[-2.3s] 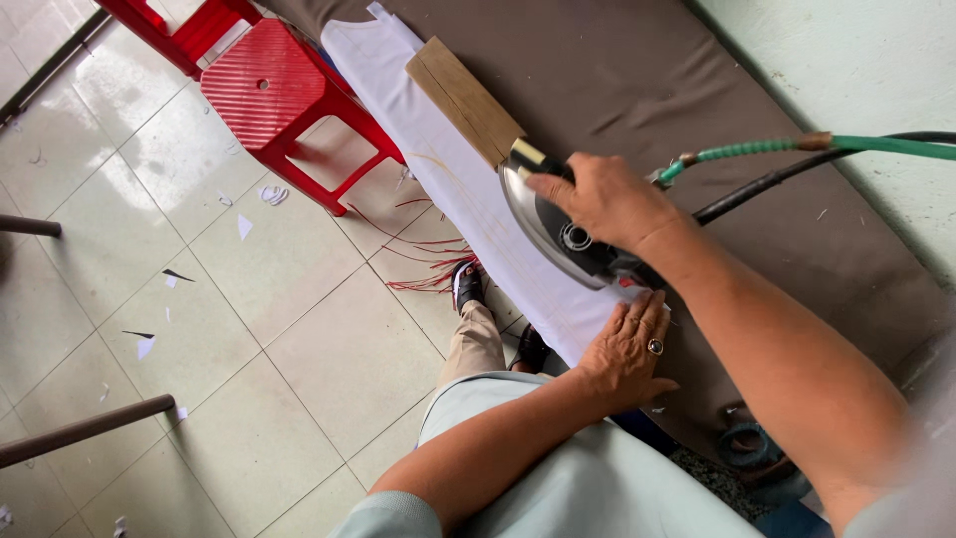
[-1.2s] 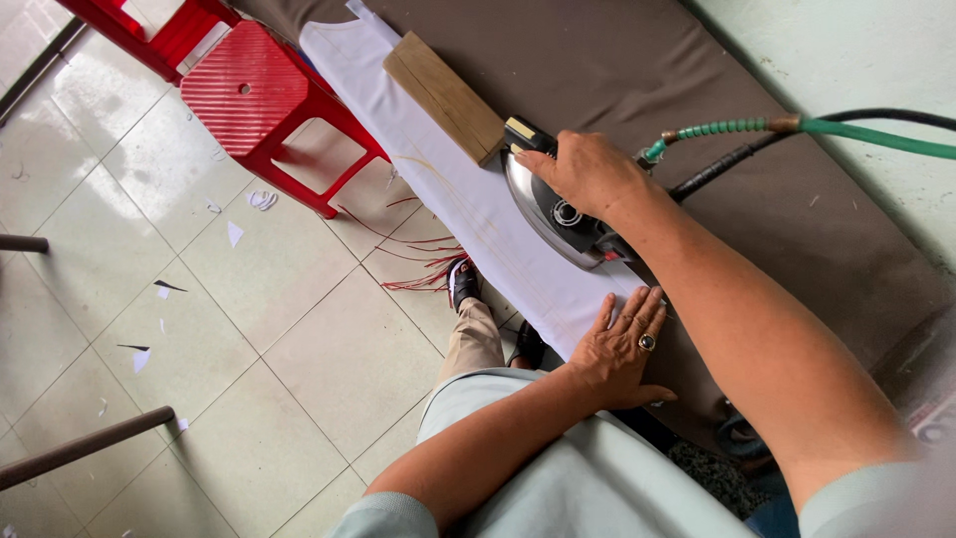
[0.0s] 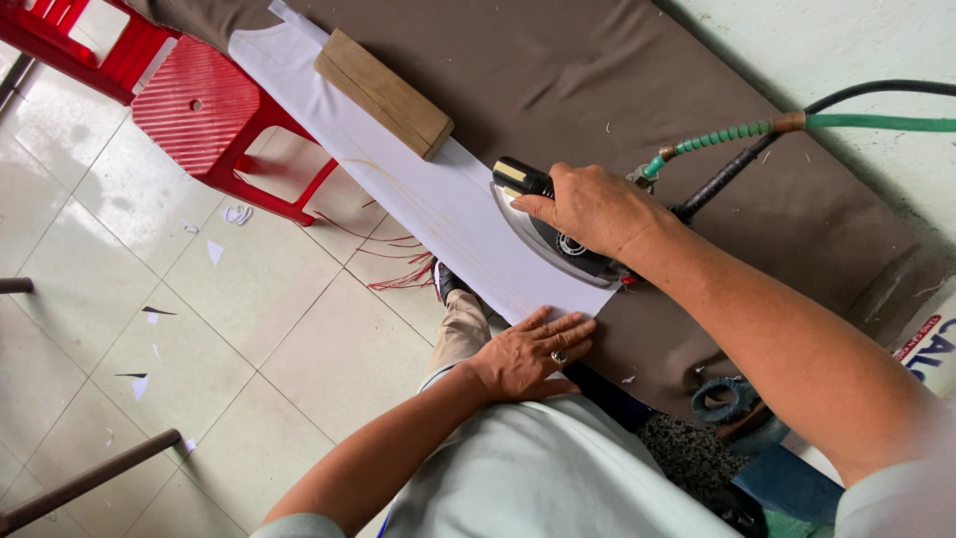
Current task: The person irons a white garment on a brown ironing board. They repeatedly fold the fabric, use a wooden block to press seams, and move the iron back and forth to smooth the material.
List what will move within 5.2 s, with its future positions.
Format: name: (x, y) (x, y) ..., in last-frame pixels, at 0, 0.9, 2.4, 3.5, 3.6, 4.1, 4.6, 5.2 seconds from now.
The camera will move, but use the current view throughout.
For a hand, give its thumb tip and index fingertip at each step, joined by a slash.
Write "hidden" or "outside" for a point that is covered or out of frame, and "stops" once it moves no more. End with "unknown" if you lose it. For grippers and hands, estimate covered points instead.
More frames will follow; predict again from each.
black and silver steam iron: (568, 233) (587, 241) (628, 284) (551, 230) (544, 223) (544, 212) (572, 229) (609, 254)
wooden block: (384, 94) (384, 94) (384, 94) (384, 94) (391, 96) (408, 110) (435, 139) (470, 163)
left hand: (580, 390)/(595, 338) (553, 287)/(515, 237) (532, 259)/(524, 217) (384, 149)/(419, 98) (382, 138)/(410, 114) (407, 157)/(428, 118) (431, 181)/(451, 146) (463, 204)/(490, 169)
right hand: (519, 197)/(565, 198) (554, 193)/(598, 201) (614, 243)/(655, 262) (504, 195)/(551, 199) (498, 185)/(545, 192) (498, 167)/(547, 176) (531, 180)/(579, 194) (576, 205)/(620, 221)

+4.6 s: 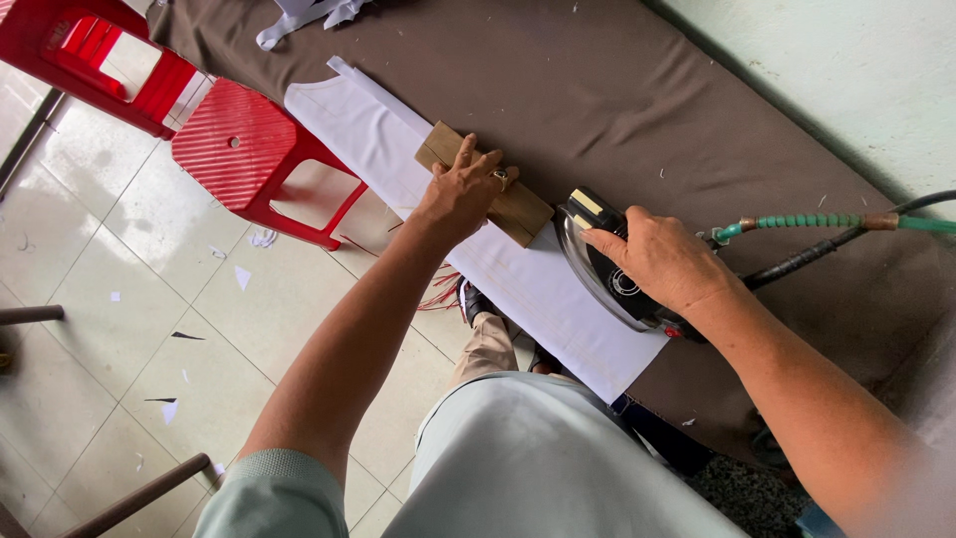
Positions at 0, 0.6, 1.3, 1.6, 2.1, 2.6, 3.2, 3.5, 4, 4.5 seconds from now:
black and silver steam iron: (624, 272) (663, 298) (698, 333) (702, 334) (716, 334) (744, 172) (735, 212) stops
wooden block: (484, 184) (518, 206) (549, 224) (560, 234) (576, 255) (600, 271) (636, 303) (633, 301) (654, 304) (654, 304)
long white garment piece: (472, 236) (472, 236) (472, 236) (472, 236) (472, 236) (472, 236) (472, 236) (472, 236) (472, 236) (457, 220)
left hand: (478, 224)/(498, 189) (510, 246)/(537, 211) (540, 264)/(572, 230) (549, 276)/(573, 247) (571, 286)/(595, 268) (617, 295)/(641, 269) (640, 329)/(676, 296) (477, 220)/(460, 181) (393, 136)/(373, 99) (369, 90)/(357, 63)
right hand: (590, 231)/(633, 240) (637, 256)/(675, 267) (683, 292)/(718, 312) (692, 288)/(724, 309) (705, 303)/(735, 309) (758, 191)/(774, 189) (732, 300)/(747, 299) (617, 332)/(652, 279) (395, 208)/(403, 150) (378, 180)/(387, 120)

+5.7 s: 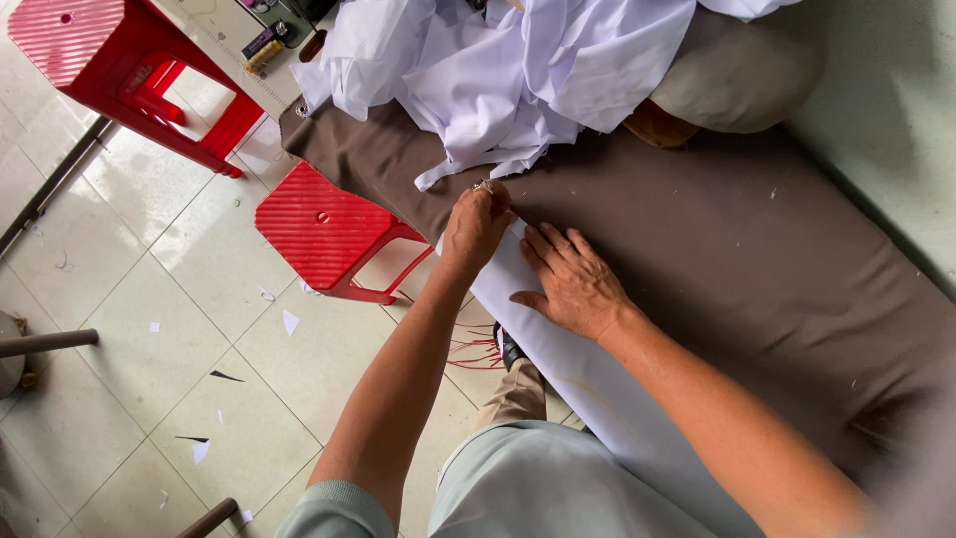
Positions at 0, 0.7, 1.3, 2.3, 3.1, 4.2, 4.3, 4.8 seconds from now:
black and silver steam iron: (892, 421) (892, 421) (892, 421) (892, 421) (713, 397) (599, 284) (592, 277) (578, 261)
long white garment piece: (586, 362) (615, 383) stops
left hand: (512, 215)/(503, 209) (534, 259)/(531, 227) (576, 280)/(530, 221) (584, 275)/(527, 220) (582, 278)/(527, 220) (516, 245)/(505, 200) (514, 246)/(501, 198) (510, 245)/(491, 199)
right hand: (509, 299)/(524, 247) (522, 356)/(535, 304) (605, 478)/(639, 412) outside (695, 375)/(734, 375) (567, 253)/(608, 255) (560, 246)/(601, 249) (545, 227)/(584, 229)

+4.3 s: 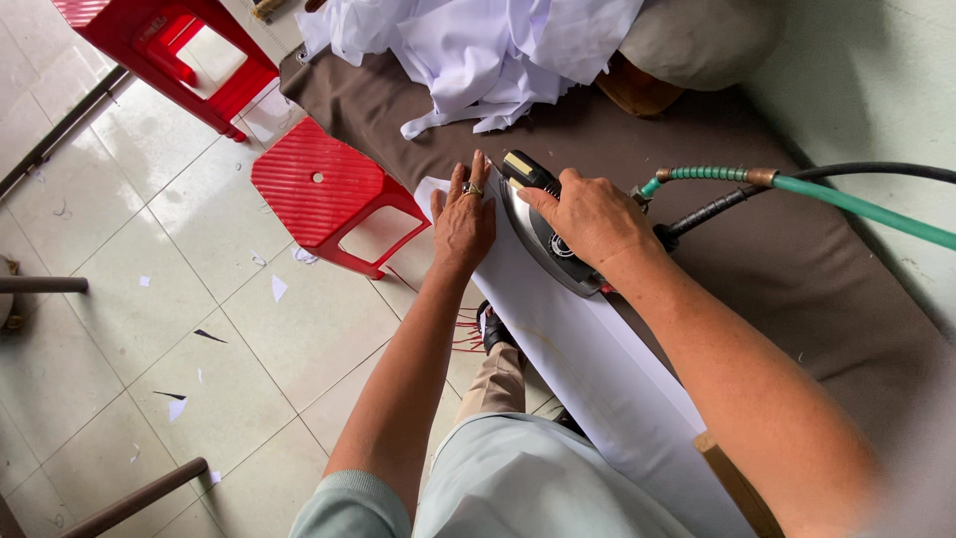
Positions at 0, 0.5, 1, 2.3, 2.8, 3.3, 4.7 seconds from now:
black and silver steam iron: (559, 230) (545, 213) (552, 230) (622, 305) (612, 389) (610, 332) (550, 235)
left hand: (492, 204)/(482, 154) (488, 204)/(473, 155) (485, 205)/(477, 158) (529, 219)/(499, 168) (527, 219)/(498, 169) (522, 210)/(498, 167) (499, 199)/(478, 150)
right hand: (525, 188)/(568, 201) (514, 170)/(554, 182) (527, 192)/(571, 205) (605, 263)/(645, 276) (580, 393)/(626, 385) (585, 301)/(629, 306) (525, 188)/(569, 202)

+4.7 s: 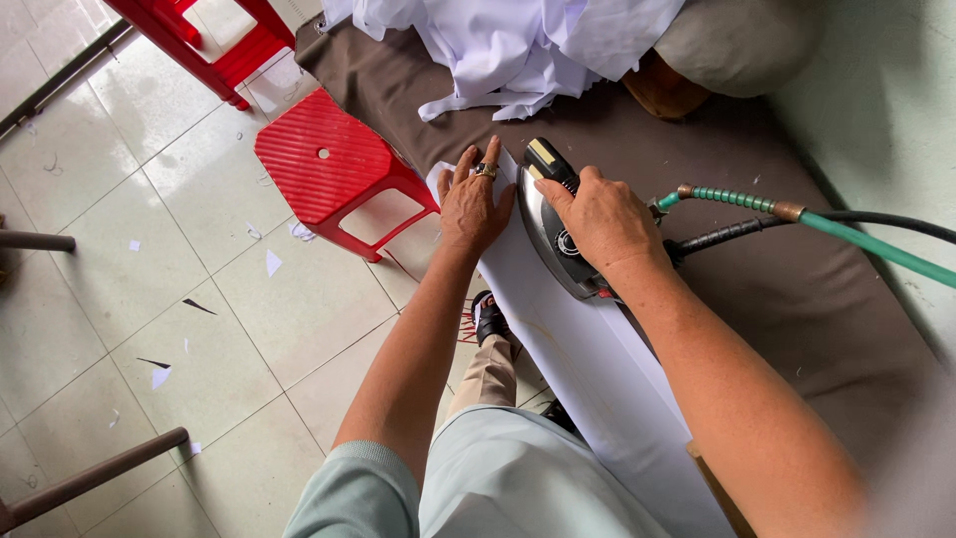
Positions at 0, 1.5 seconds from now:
black and silver steam iron: (568, 229) (781, 291)
left hand: (511, 189)/(495, 137) (483, 202)/(500, 151)
right hand: (543, 179)/(584, 197) (791, 316)/(802, 324)

